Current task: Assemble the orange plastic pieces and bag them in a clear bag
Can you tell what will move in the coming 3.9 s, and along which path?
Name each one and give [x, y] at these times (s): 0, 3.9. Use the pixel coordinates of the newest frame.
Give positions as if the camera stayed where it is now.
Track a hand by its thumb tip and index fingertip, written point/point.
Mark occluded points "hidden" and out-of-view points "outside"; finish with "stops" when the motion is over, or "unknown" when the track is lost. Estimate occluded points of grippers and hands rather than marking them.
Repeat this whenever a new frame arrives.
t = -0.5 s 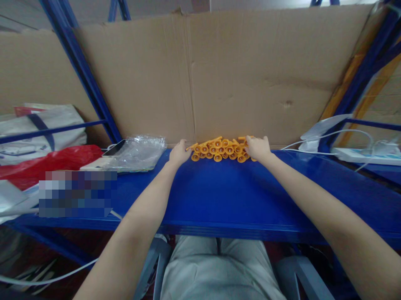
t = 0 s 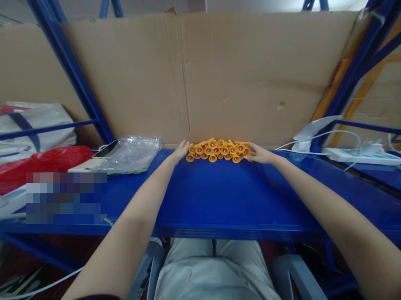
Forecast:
pile of orange plastic pieces: [219, 151] [246, 151]
left hand: [188, 142]/[186, 139] [190, 168]/[191, 171]
right hand: [243, 157]/[242, 142] [261, 138]/[261, 131]

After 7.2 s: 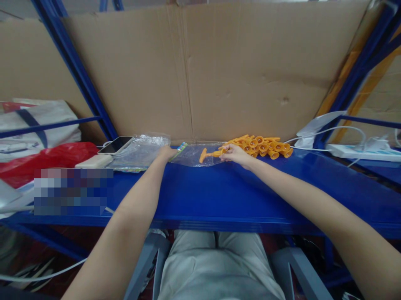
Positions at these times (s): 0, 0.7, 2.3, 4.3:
orange plastic horn piece: [212, 154] [200, 153] [185, 156] [184, 160]
right hand: [218, 157]/[222, 150] [208, 153]/[207, 149] [193, 157]/[196, 155] [235, 144]/[237, 149]

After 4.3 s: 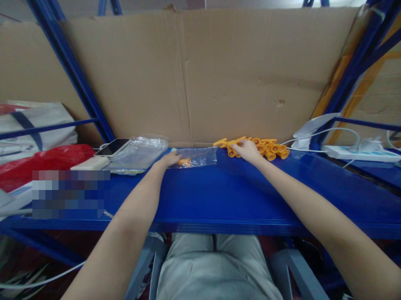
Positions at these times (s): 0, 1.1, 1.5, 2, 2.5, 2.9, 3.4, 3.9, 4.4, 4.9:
clear plastic bag with printed header: [193, 157] [201, 161] [198, 163] [197, 163] [200, 162] [203, 161] [202, 161] [194, 159] stops
orange plastic horn piece: [182, 162] [183, 164] [183, 165] [186, 165] [189, 165] [191, 165] [191, 165] [185, 163] stops
orange plastic horn piece: hidden [203, 159] [199, 160] [195, 157] [198, 157] [199, 157] [199, 157] [191, 155] stops
right hand: [232, 146]/[234, 151] [209, 160]/[207, 158] [209, 164]/[206, 158] [204, 159]/[204, 157] [206, 159]/[205, 153] [232, 148]/[228, 147] [236, 156]/[232, 149] [237, 148]/[236, 142] [230, 144]/[228, 139] [227, 149]/[224, 141]

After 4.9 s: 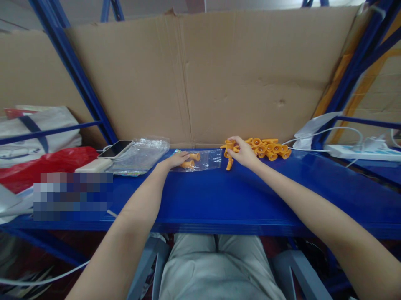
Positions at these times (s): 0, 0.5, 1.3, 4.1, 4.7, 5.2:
orange plastic horn piece: [186, 164] [186, 164] [186, 167] [194, 169] [194, 169] [190, 169]
orange plastic horn piece: [193, 157] [193, 156] [195, 158] [201, 161] [199, 161] [196, 160]
orange plastic horn piece: [230, 157] [221, 163] [221, 159] [209, 158] [205, 157] [199, 156]
left hand: [189, 155]/[189, 153] [189, 155]/[189, 153] [193, 155]/[193, 158] [198, 152]/[198, 156] [193, 149]/[195, 151] unknown
right hand: [228, 149]/[225, 141] [224, 164]/[218, 153] [228, 162]/[229, 163] [219, 159]/[221, 153] [214, 163]/[214, 157] [209, 162]/[207, 160]

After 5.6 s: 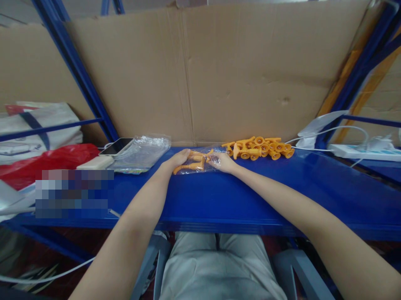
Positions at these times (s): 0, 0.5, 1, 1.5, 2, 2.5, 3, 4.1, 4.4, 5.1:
orange plastic horn piece: [237, 150] [237, 150] [237, 150] [237, 150] [237, 150] [237, 150] [237, 150] [238, 148] [238, 147] [225, 155]
left hand: [190, 149]/[193, 152] [191, 149]/[192, 151] [191, 150]/[191, 148] [198, 153]/[196, 158] [198, 154]/[197, 158] [198, 155]/[199, 156] [198, 155]/[199, 156] [201, 154]/[200, 156] stops
right hand: [208, 161]/[206, 160] [211, 162]/[206, 162] [212, 163]/[207, 157] [208, 165]/[202, 163] [211, 168]/[199, 166] [214, 159]/[207, 158] [215, 161]/[204, 157] [235, 153]/[237, 156] [242, 135]/[245, 140] [236, 151]/[233, 152]

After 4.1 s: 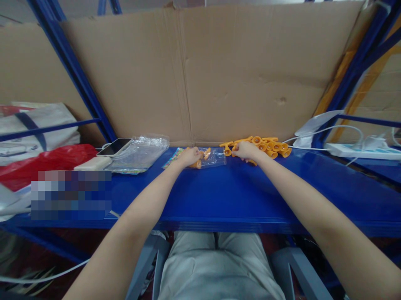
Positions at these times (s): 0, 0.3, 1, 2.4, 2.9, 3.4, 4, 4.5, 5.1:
orange plastic horn piece: [236, 148] [235, 147] [223, 155] [217, 160] [211, 162] [210, 157] [209, 158] [208, 159] [205, 158]
right hand: [233, 153]/[235, 156] [239, 135]/[243, 140] [234, 151]/[231, 152] [224, 162]/[228, 168] [217, 160]/[222, 165] [213, 159]/[218, 165] [214, 157]/[210, 156] [215, 160]/[208, 160] [234, 151]/[229, 146]

